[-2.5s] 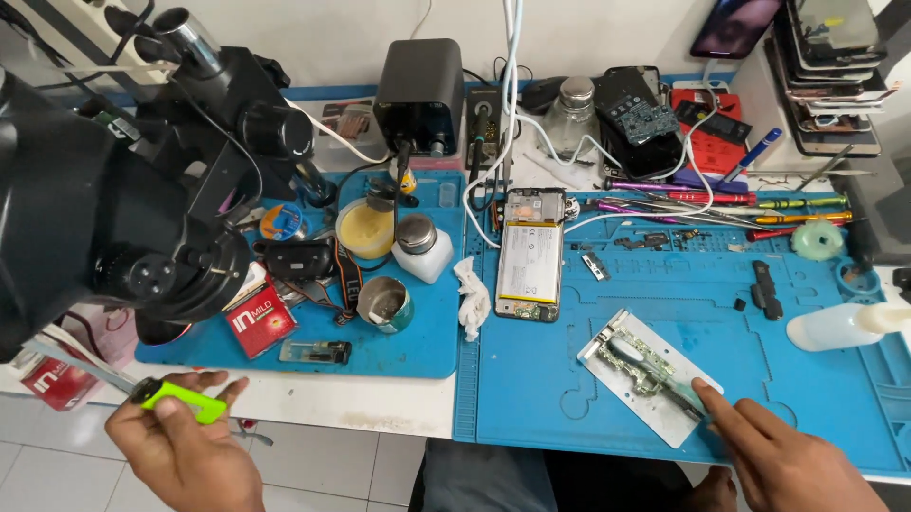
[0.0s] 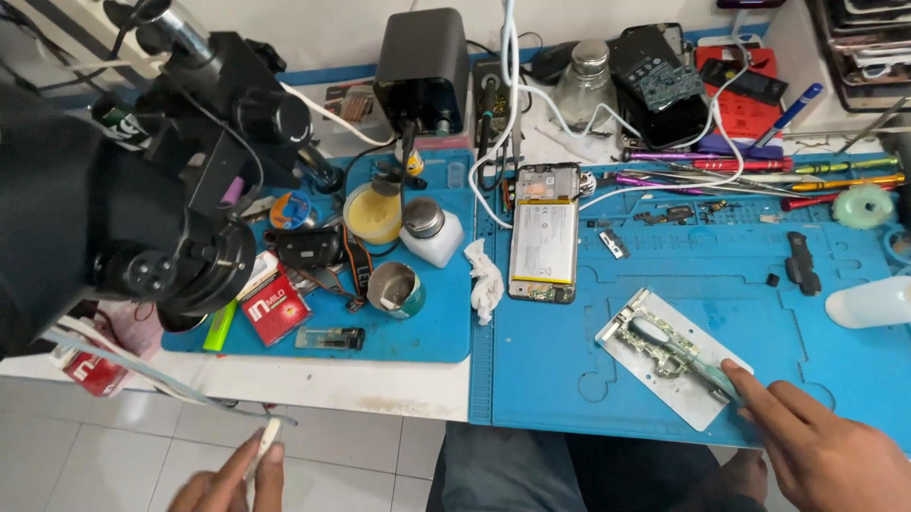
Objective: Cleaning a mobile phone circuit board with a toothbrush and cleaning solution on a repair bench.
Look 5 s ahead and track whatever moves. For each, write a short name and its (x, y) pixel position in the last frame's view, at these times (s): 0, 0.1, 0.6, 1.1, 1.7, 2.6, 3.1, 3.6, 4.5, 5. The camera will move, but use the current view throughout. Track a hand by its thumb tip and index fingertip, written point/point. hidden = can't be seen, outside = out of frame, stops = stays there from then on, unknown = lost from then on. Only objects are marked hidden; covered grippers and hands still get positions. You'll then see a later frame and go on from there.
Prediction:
teal toothbrush: (689, 361) (689, 355) (692, 356) (695, 356) (695, 356) (729, 373) (793, 421) (854, 467) (725, 409) (743, 410)
circuit board in metal holder: (673, 358) (673, 358) (673, 358) (673, 358) (673, 358) (683, 359) outside (850, 440) (703, 392) (704, 397)
white cigarette: (265, 444) (267, 439) (383, 401) (409, 397) stops
left hand: (274, 459)/(260, 427) (278, 446)/(268, 424) (392, 406)/(379, 395) (414, 399)/(404, 393) (578, 445)/(561, 429) (688, 388)/(652, 286) outside (845, 467)/(863, 378) (691, 430)/(754, 339) (701, 426)/(746, 351)
right hand: (751, 428)/(727, 365) (751, 424)/(728, 363) (754, 430)/(731, 364) (757, 432)/(732, 364) (757, 434)/(733, 359) (801, 453)/(769, 381) unknown

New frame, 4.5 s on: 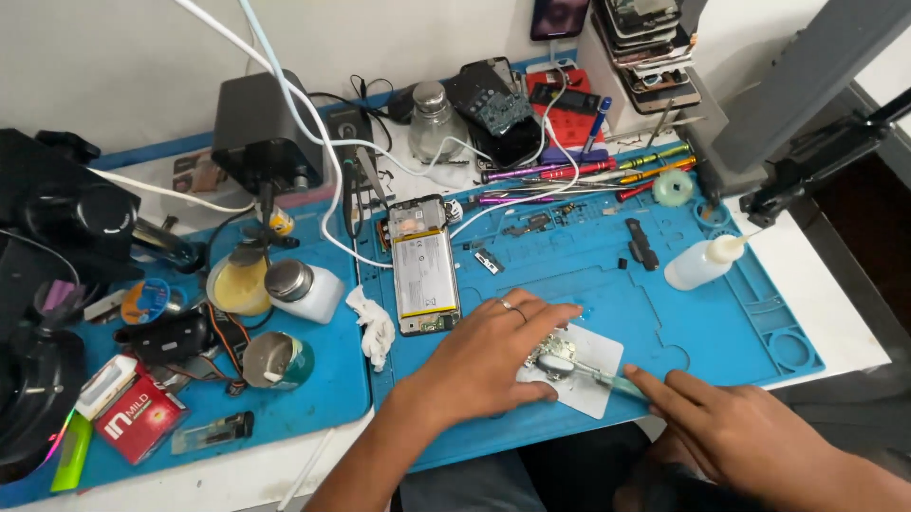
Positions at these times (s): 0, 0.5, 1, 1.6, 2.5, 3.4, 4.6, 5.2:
white cigarette: (306, 468) (306, 468) (312, 459) (289, 474) (248, 411) (248, 432) stops
left hand: (552, 402)/(578, 311) (562, 396)/(578, 322) (311, 472)/(301, 473) (296, 470)/(290, 467) (248, 407)/(246, 407) (519, 408)/(494, 336) (561, 397)/(534, 321) (558, 393)/(516, 311)
right hand: (660, 444)/(631, 368) (672, 430)/(639, 370) (682, 429)/(640, 369) (669, 430)/(636, 368) (670, 434)/(637, 372) (661, 431)/(632, 370) (694, 430)/(638, 371) (667, 414)/(613, 355)

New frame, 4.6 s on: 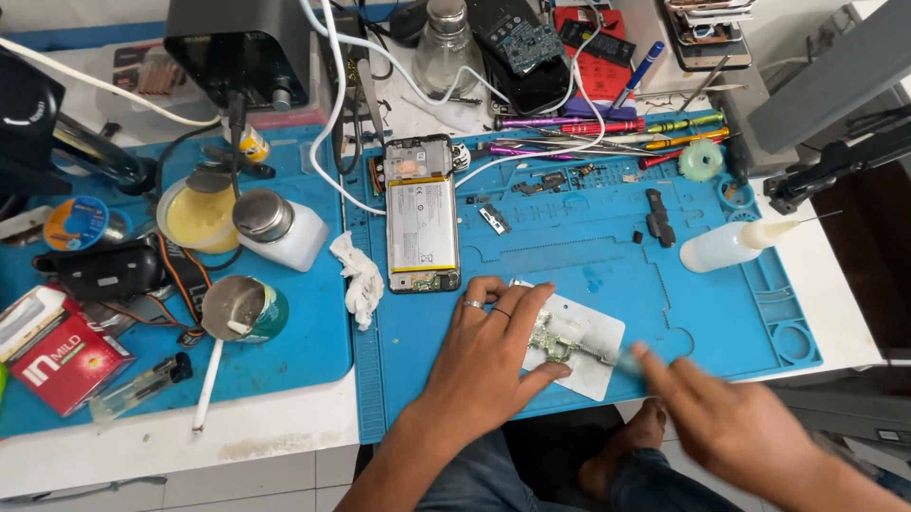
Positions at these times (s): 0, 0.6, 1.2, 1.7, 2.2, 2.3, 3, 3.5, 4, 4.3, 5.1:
teal toothbrush: (598, 347) (594, 335) (564, 361) (593, 351) (596, 342) (578, 348) (578, 380) (558, 361) (572, 379) (557, 358) (586, 389)
circuit board in metal holder: (565, 340) (562, 344) (558, 330) (549, 318) (567, 327) stops
left hand: (566, 371)/(548, 288) (564, 367)/(529, 275) (566, 366)/(525, 274) (560, 346)/(514, 301) (562, 375)/(531, 315) (567, 373)/(530, 312) (564, 381)/(528, 316) (563, 379)/(532, 321) (562, 378)/(531, 324) (565, 379)/(534, 324) (562, 382)/(528, 318)
right hand: (687, 410)/(644, 350) (664, 394)/(621, 330) (616, 416)/(593, 346) (658, 405)/(630, 348) (658, 425)/(630, 355) (641, 432)/(614, 360) (674, 482)/(608, 402) (613, 469)/(580, 373) (661, 487)/(598, 396) (604, 481)/(582, 372) (694, 508)/(614, 412)

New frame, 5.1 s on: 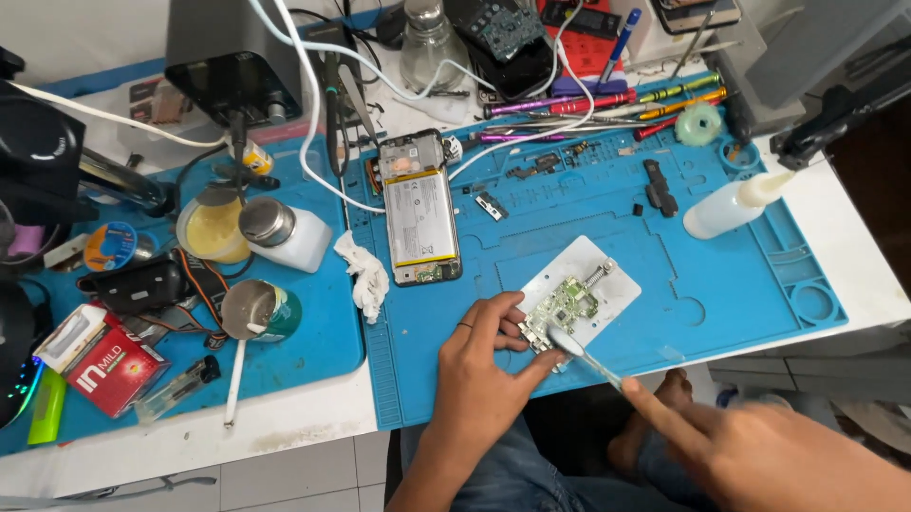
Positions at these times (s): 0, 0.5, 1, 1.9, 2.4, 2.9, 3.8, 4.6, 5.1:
teal toothbrush: (595, 366) (602, 302) (602, 301) (581, 361) (585, 331) (573, 336) (572, 340) (570, 350) (597, 328)
right hand: (713, 477)/(624, 386) (691, 403)/(632, 324) (667, 405)/(628, 319) (657, 470)/(613, 384) (660, 442)/(615, 352) (624, 449)/(601, 347) (632, 450)/(602, 352) (666, 454)/(601, 370) (721, 421)/(628, 345)

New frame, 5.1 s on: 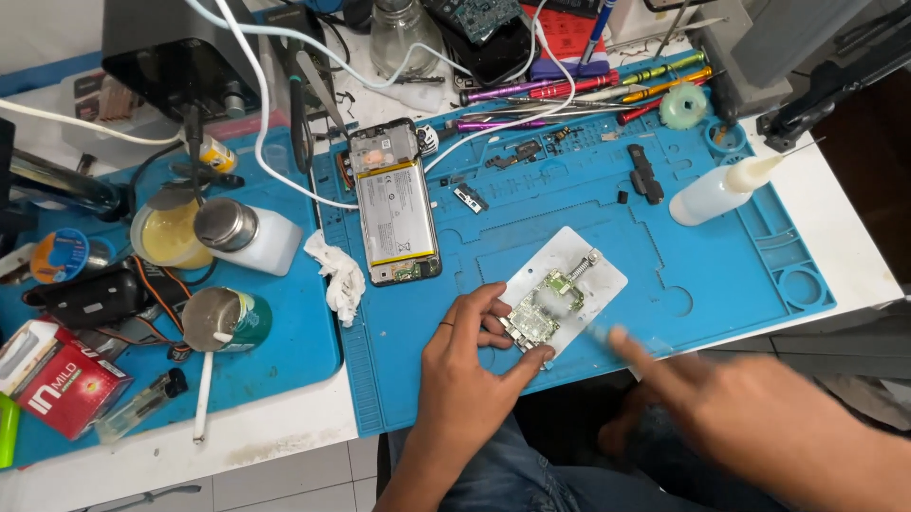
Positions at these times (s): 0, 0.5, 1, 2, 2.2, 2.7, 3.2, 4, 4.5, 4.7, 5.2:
teal toothbrush: (584, 321) (580, 340) (566, 350) (566, 346) (586, 310) (592, 299) (595, 299) (584, 324) (583, 317) (587, 304) (584, 314)
left hand: (547, 353)/(502, 289) (548, 350)/(506, 290) (550, 351)/(509, 292) (551, 348)/(513, 295) stops
right hand: (711, 412)/(616, 338) (651, 431)/(607, 357) (636, 437)/(592, 366) (637, 435)/(593, 360) (660, 404)/(616, 330) (652, 397)/(621, 319) (659, 399)/(626, 318) (651, 412)/(611, 334) (651, 407)/(613, 327) (664, 393)/(619, 324) (659, 397)/(615, 328)

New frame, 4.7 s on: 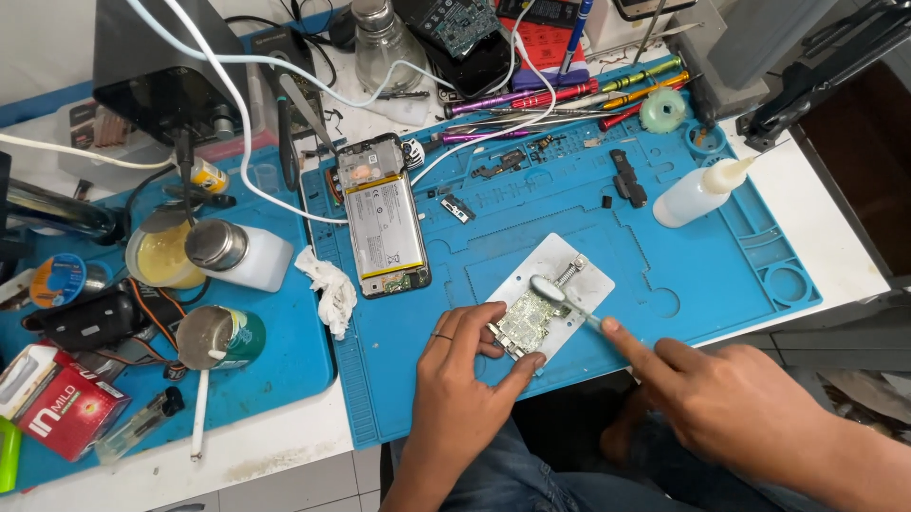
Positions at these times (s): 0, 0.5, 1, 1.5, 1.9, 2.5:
teal toothbrush: (576, 309) (573, 318) (572, 316) (564, 336) (580, 347) (577, 346)
right hand: (655, 395)/(607, 327) (650, 399)/(604, 331) (649, 402)/(603, 330) (646, 412)/(600, 346) (648, 430)/(605, 358) (652, 422)/(608, 354)

